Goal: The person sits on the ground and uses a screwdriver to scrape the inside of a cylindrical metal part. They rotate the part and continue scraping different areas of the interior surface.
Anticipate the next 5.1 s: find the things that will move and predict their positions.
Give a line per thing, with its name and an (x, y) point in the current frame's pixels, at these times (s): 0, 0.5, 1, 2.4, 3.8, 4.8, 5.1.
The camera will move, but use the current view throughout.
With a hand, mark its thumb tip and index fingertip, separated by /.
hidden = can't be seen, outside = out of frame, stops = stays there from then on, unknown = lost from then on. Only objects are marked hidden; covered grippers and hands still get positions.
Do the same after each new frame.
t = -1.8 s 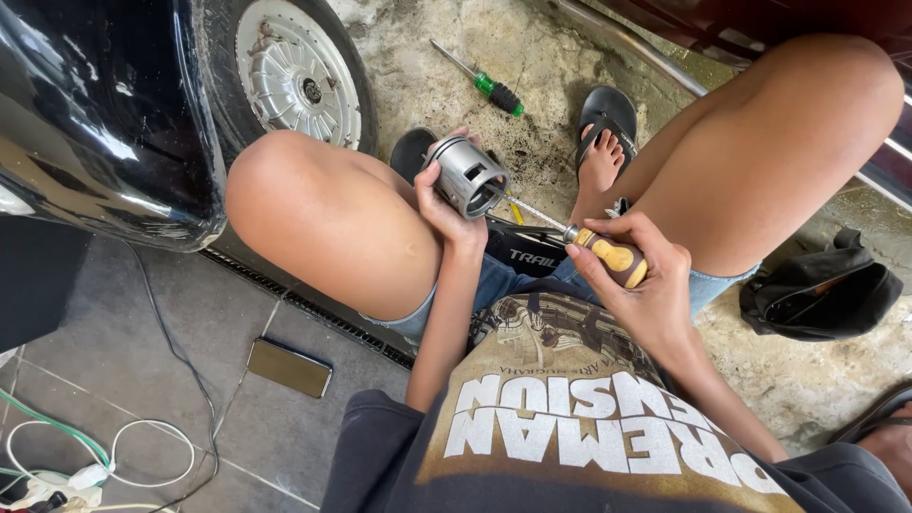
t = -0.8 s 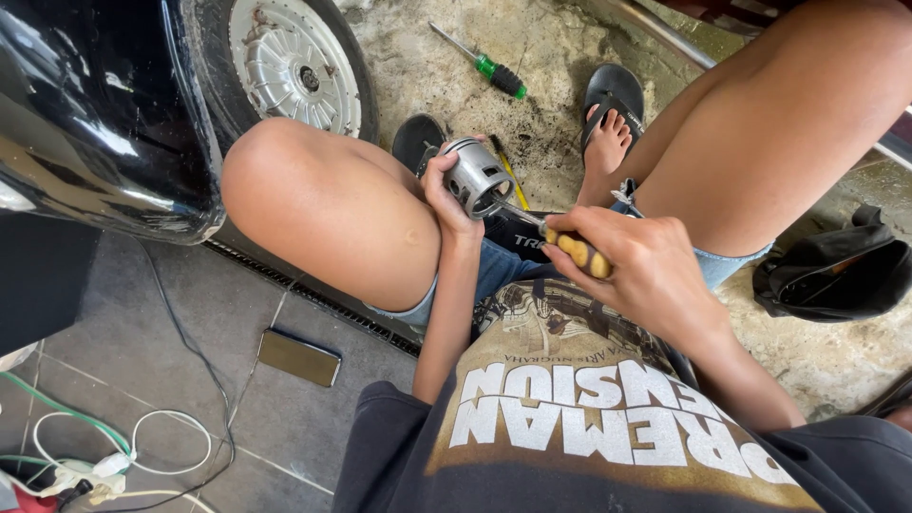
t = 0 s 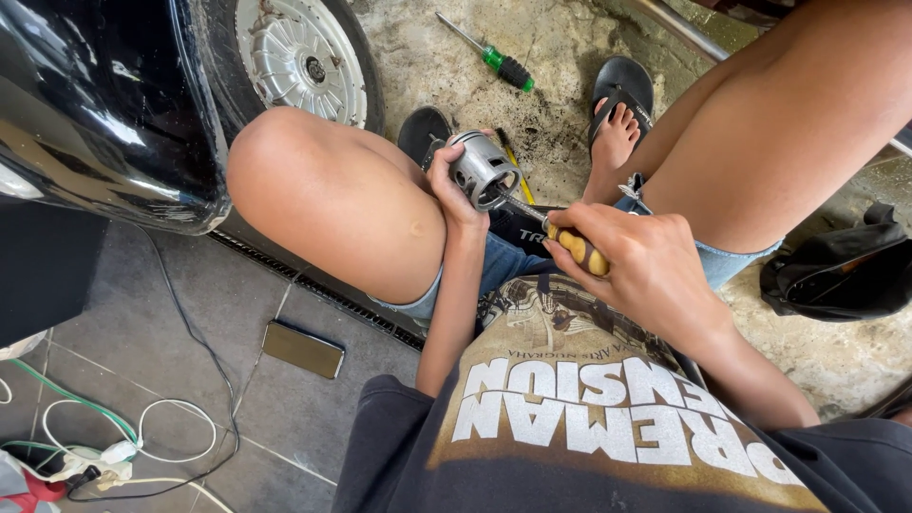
silver metal piston: (482, 170) (485, 169) (483, 169) (484, 170) (498, 173) stops
yellow and brown handled screwdriver: (556, 231) (531, 239) (525, 236) (545, 228) (551, 236) stops
left hand: (467, 142)/(479, 137) (470, 142)/(481, 132) (471, 135)/(472, 139) (467, 142)/(478, 138) (486, 143)/(490, 128) (489, 146)/(485, 127) (470, 142)/(499, 133)
right hand: (555, 242)/(557, 233) (534, 251)/(537, 243) (529, 253)/(529, 244) (542, 240)/(550, 236) (551, 249)/(556, 242) (548, 252)/(555, 244) (553, 248)/(558, 236)

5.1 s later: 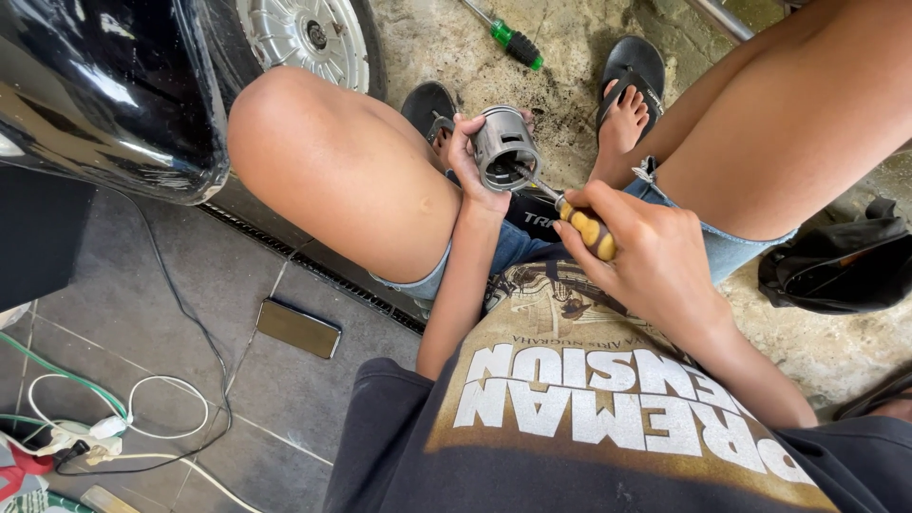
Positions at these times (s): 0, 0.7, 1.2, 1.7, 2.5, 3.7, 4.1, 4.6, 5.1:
yellow and brown handled screwdriver: (567, 211) (576, 230) (560, 205) (575, 217) (572, 221) (568, 197) (571, 205) (577, 210) (564, 192)
left hand: (478, 115)/(509, 106) (477, 112)/(534, 103) (473, 117)/(525, 110) stops
right hand: (569, 225)/(574, 213) (572, 246)/(581, 228) (555, 217)/(564, 200) (569, 232)/(585, 216) (568, 234)/(581, 217) (561, 210)/(583, 201) (565, 219)/(584, 211) (570, 225)/(591, 215) (558, 204)/(581, 198)

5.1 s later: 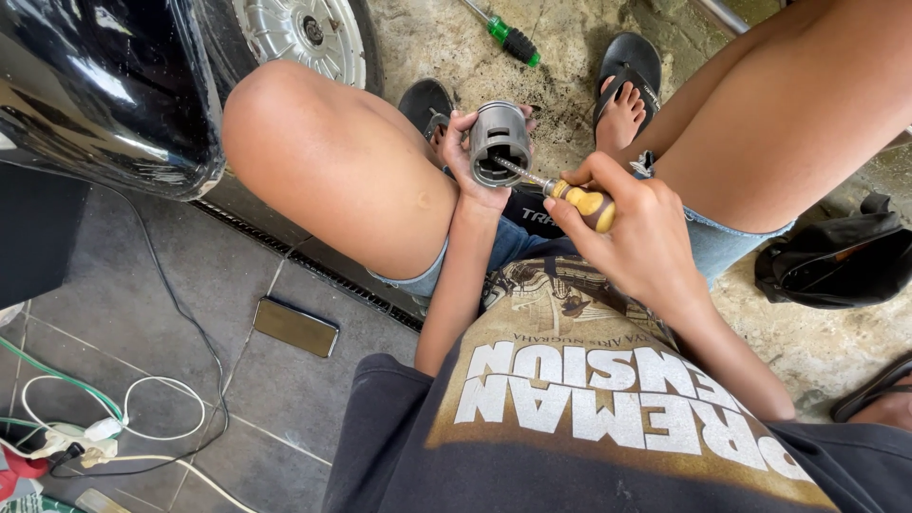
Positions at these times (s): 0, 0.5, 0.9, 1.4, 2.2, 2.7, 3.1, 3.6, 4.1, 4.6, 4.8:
yellow and brown handled screwdriver: (557, 190) (566, 212) (571, 215) (565, 201) (573, 216) (567, 199) (568, 212) (595, 223) (612, 224) (600, 223) (613, 211)
left hand: (471, 115)/(516, 110) (474, 113)/(516, 110) (481, 114)/(520, 111) (488, 120)/(527, 118) (482, 119)/(524, 118) (484, 119)/(524, 118) (488, 120)/(530, 120) (478, 113)/(525, 107) (455, 118)/(499, 101) (455, 116)/(487, 104) (461, 106)/(487, 92)
right hand: (552, 201)/(575, 195) (559, 229)/(584, 220) (565, 231)/(589, 221) (560, 217)/(581, 204) (569, 232)/(593, 223) (563, 213)/(583, 207) (566, 228)/(586, 218) (590, 242)/(606, 224) (609, 243)/(627, 222) (595, 243)/(611, 221) (609, 228)/(628, 209)

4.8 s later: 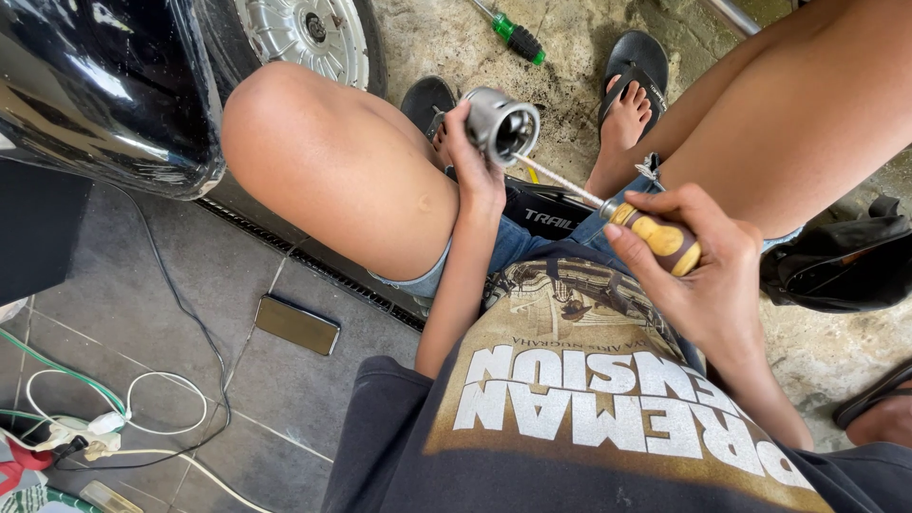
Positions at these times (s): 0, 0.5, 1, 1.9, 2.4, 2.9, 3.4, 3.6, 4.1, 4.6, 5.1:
silver metal piston: (500, 125) (510, 140) (500, 125) (491, 140) (502, 148) (493, 144) (490, 145) (490, 146) stops
yellow and brown handled screwdriver: (616, 212) (628, 198) (622, 206) (595, 236) (542, 220) (516, 207) (506, 210) (501, 213) (511, 213) stops
left hand: (463, 103)/(489, 89) (528, 161)/(502, 119) (504, 144)/(497, 112) (464, 109)/(517, 97) (479, 113)/(532, 108) (465, 113)/(518, 102) (461, 115)/(516, 106) (460, 116)/(513, 106) (463, 116)/(515, 112) stops
right hand: (610, 230)/(631, 211) (620, 214)/(645, 202) (617, 219)/(640, 210) (589, 259)/(606, 235) (540, 228)/(550, 217) (514, 216)/(523, 208) (503, 219)/(514, 215) (501, 226)/(506, 216) (513, 226)/(519, 217) (505, 233)/(505, 217) (507, 237)/(512, 224)

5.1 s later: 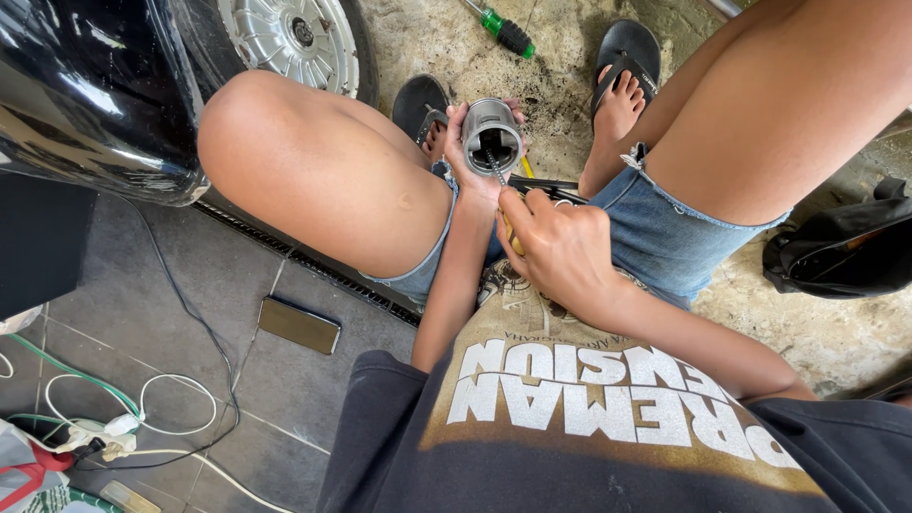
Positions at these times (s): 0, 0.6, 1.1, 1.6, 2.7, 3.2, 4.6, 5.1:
yellow and brown handled screwdriver: (506, 200) (501, 193) (504, 192) (503, 192) (509, 195) (506, 195) (520, 184) (529, 186)
left hand: (461, 104)/(513, 100) (461, 103)/(513, 99) (467, 105)/(518, 103) (468, 105)/(517, 105) (465, 106)/(505, 102) (457, 107)/(508, 101) (467, 108)/(491, 104) (474, 107)/(471, 102)
right hand: (506, 218)/(511, 205) (505, 203)/(502, 205) (504, 199)/(503, 201) (504, 200)/(505, 204) (508, 204)/(518, 204) (505, 217)/(510, 203) (520, 204)/(526, 191) (526, 200)/(531, 187)

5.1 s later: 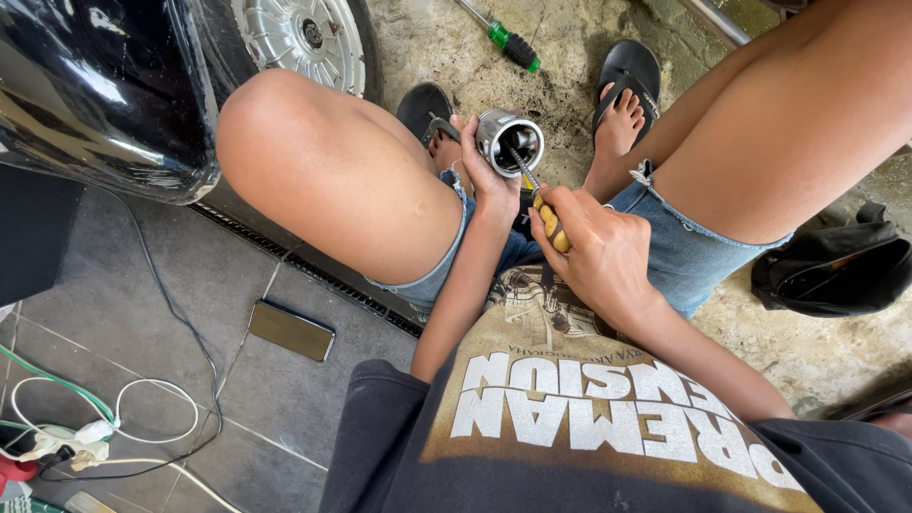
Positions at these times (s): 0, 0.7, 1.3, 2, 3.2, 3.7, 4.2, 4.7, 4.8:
silver metal piston: (509, 143) (496, 146) (499, 143) (499, 141) (487, 140) stops
yellow and brown handled screwdriver: (539, 198) (518, 196) (520, 195) (521, 193) (512, 191) (516, 193) (514, 192) (515, 200) (516, 200)
left hand: (480, 118)/(475, 113) (470, 121)/(468, 113) (474, 115)/(468, 110) (463, 115)/(494, 108) (450, 119)/(485, 107) (455, 122)/(493, 111) (454, 123)/(489, 114) (456, 122)/(495, 110) (454, 123)/(495, 110)
right hand: (535, 212)/(541, 199) (516, 210)/(520, 198) (520, 214)/(522, 198) (521, 212)/(523, 191) (509, 205)/(518, 198) (515, 210)/(531, 202) (508, 207)/(518, 195) (511, 218)/(522, 204) (512, 217)/(521, 203)

